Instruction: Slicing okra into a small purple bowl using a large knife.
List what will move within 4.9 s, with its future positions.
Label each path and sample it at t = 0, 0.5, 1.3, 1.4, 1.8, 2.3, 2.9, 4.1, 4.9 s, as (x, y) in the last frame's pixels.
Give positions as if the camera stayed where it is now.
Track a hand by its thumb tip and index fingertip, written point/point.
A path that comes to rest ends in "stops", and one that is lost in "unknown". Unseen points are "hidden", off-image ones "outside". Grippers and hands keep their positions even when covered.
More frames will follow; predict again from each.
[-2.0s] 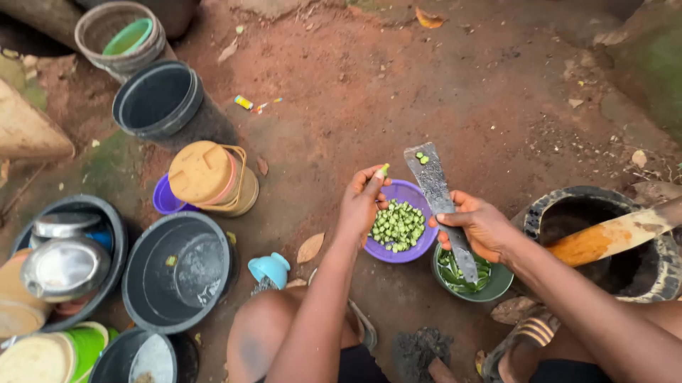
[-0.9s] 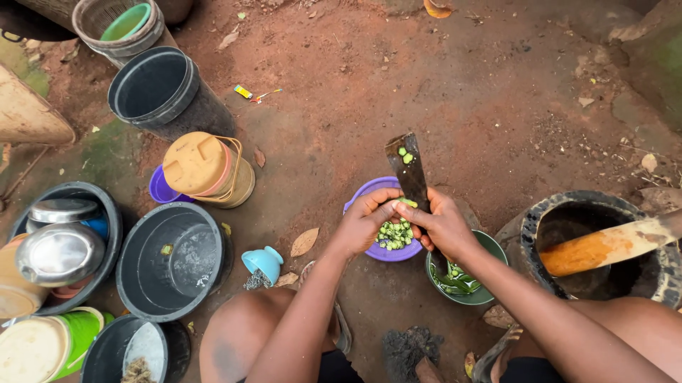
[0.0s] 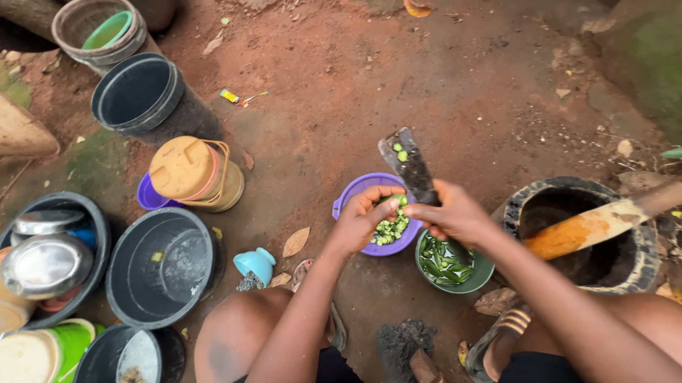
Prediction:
large dark knife: (423, 194) (411, 206) (408, 201) (405, 203) (411, 198) (406, 203) (406, 200) (400, 204) (403, 198)
green okra pod: (394, 200) (392, 196) (390, 194) (390, 194) (388, 195) (385, 195) (386, 190) (379, 193) (380, 191)
left hand: (394, 203)/(402, 193) (388, 196)/(394, 192) (385, 196)/(391, 189) (385, 197)/(391, 191) (383, 199)/(389, 188) (379, 197)/(381, 188) (380, 192)/(385, 183) (375, 193)/(379, 188) (374, 191)/(377, 183)
right hand: (406, 214)/(426, 208) (394, 200)/(397, 210) (390, 199)/(394, 208) (391, 196)/(393, 211) (388, 199)/(396, 203) (387, 199)/(390, 210) (387, 193)/(388, 198) (383, 194)/(389, 209) (380, 194)/(386, 198)

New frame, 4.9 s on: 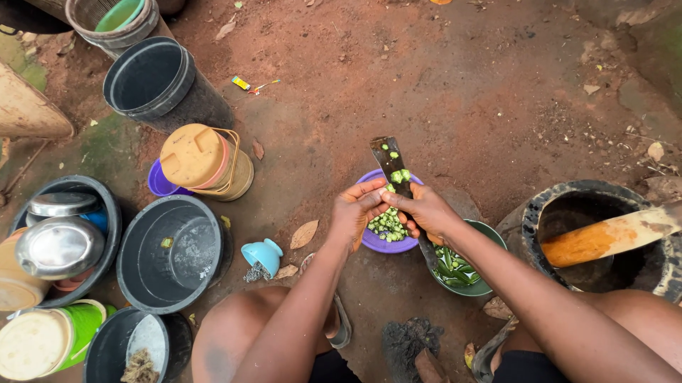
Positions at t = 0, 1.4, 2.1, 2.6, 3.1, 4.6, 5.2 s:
left hand: (379, 191)/(382, 183) (377, 191)/(377, 181) (378, 192)/(378, 181) (377, 191)/(374, 180) (378, 192)/(376, 182) (454, 246)/(460, 236) (430, 250)/(431, 243)
right hand: (385, 195)/(390, 199) (384, 195)/(389, 205) (386, 194)/(389, 198) (386, 193)/(393, 204) (389, 192)/(393, 206) (421, 226)/(413, 215) (418, 207)/(415, 206)

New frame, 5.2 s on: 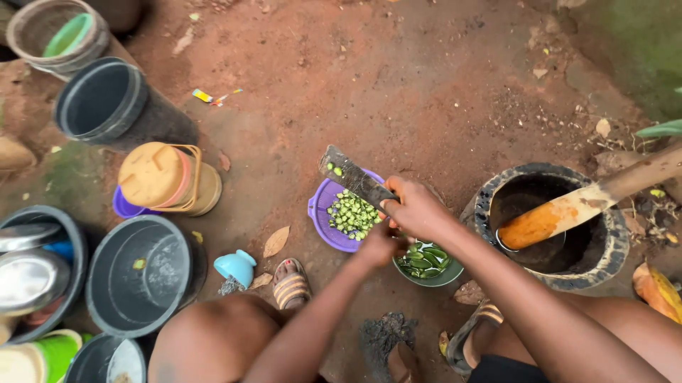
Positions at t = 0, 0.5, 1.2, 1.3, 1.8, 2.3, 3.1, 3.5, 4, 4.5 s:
large dark knife: (373, 191) (380, 198) (377, 201) (378, 200) (378, 195) (391, 181) (383, 202) (373, 202) stops
green okra pod: hidden (357, 209) (368, 206) (367, 202) (353, 199) (377, 207) (368, 201) (362, 198) stops
left hand: (408, 243)/(409, 235) (348, 215)/(353, 202) (361, 207)/(369, 202) (359, 205)/(363, 198) (345, 199)/(353, 192) (372, 210)/(380, 204) (362, 203)/(370, 196) (356, 201)/(360, 194) stops
right hand: (385, 203)/(383, 201) (367, 218)/(371, 210) (361, 210)/(368, 214) (360, 208)/(370, 213) (365, 207)/(375, 209) (379, 185)/(388, 190) (365, 207)/(372, 209) (360, 202)/(365, 215) (357, 208)/(364, 217) (355, 209)/(364, 209)

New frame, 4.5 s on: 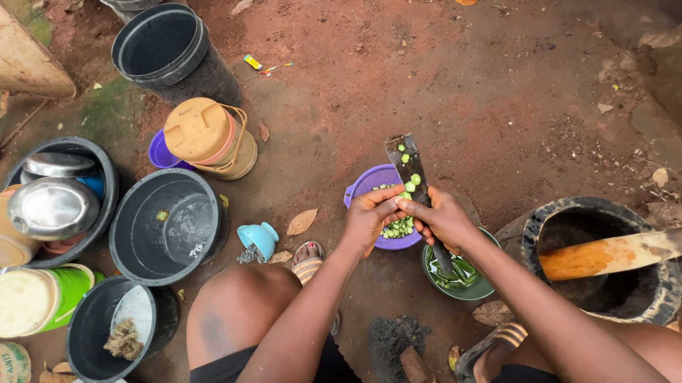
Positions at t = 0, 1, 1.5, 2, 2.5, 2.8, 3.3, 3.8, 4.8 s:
large dark knife: (422, 200) (414, 208) (416, 201) (418, 198) (415, 204) (418, 198) (416, 195) (407, 190) (416, 187)
left hand: (397, 199)/(402, 188) (391, 198)/(394, 191) (390, 198)/(391, 188) (388, 197)/(386, 184) (388, 197)/(386, 187) (388, 196)/(384, 182) (374, 200)/(373, 192) (441, 286)/(445, 282) (465, 249)/(463, 237)
right hand: (402, 203)/(408, 205) (399, 202)/(403, 218) (399, 200)/(404, 207) (399, 201)/(404, 207) (399, 199)/(403, 216) (402, 198)/(409, 205) (406, 207)/(418, 206) (406, 207)/(418, 197) (417, 205)/(429, 196)

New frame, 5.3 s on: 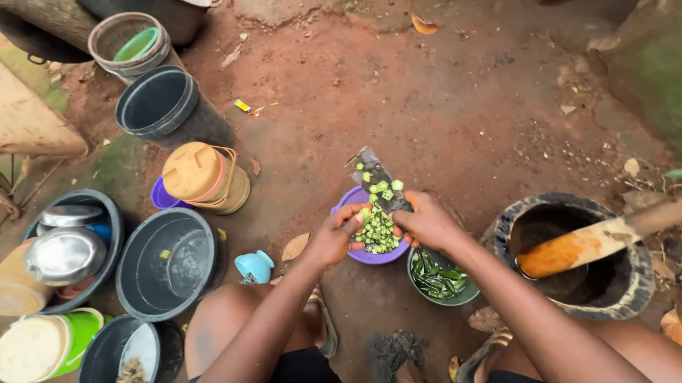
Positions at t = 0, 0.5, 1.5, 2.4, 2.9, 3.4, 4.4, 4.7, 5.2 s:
large dark knife: (396, 202) (391, 202) (393, 199) (389, 202) (395, 202) (411, 183) (393, 204) (392, 204) (388, 211)
green okra pod: (363, 214) (375, 211) (377, 211) (359, 198) (367, 205) (409, 236) (377, 208) (373, 207) (372, 203)
left hand: (363, 217)/(370, 211) (368, 215)/(379, 207) (372, 215)/(382, 207) (363, 203)/(364, 193) (357, 196)/(372, 197) (404, 224)/(422, 224) (373, 209)/(382, 205) (369, 207)/(379, 203) (367, 203)/(373, 202)
right hand: (393, 215)/(392, 214) (371, 219)/(382, 211) (371, 217)/(383, 209) (370, 208)/(381, 214) (377, 209)/(390, 212) (395, 185)/(401, 192) (377, 213)/(383, 212) (375, 213)/(379, 211) (373, 207)/(378, 223)

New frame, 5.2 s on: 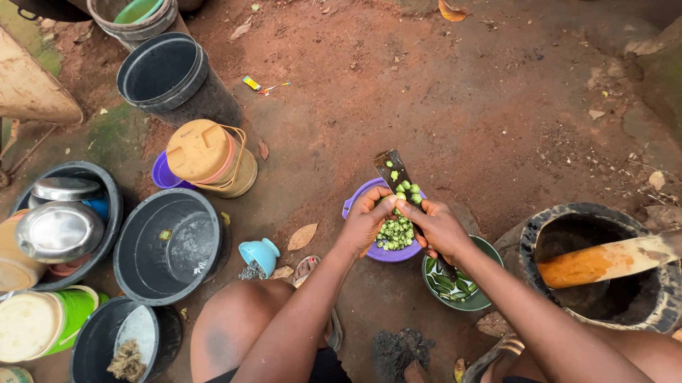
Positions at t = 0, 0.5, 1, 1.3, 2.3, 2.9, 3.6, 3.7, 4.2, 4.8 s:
green okra pod: (396, 199) (395, 198) (395, 198) (381, 196) (379, 200) (395, 199) (389, 198) (391, 199) stops
right hand: (401, 204)/(403, 220) (397, 203)/(407, 208) (396, 205)/(396, 218) (397, 202)/(400, 215) (395, 200)/(399, 222) (392, 203)/(400, 208) (392, 203)/(402, 213) (390, 204)/(406, 212) (395, 203)/(396, 223) (391, 203)/(404, 206)

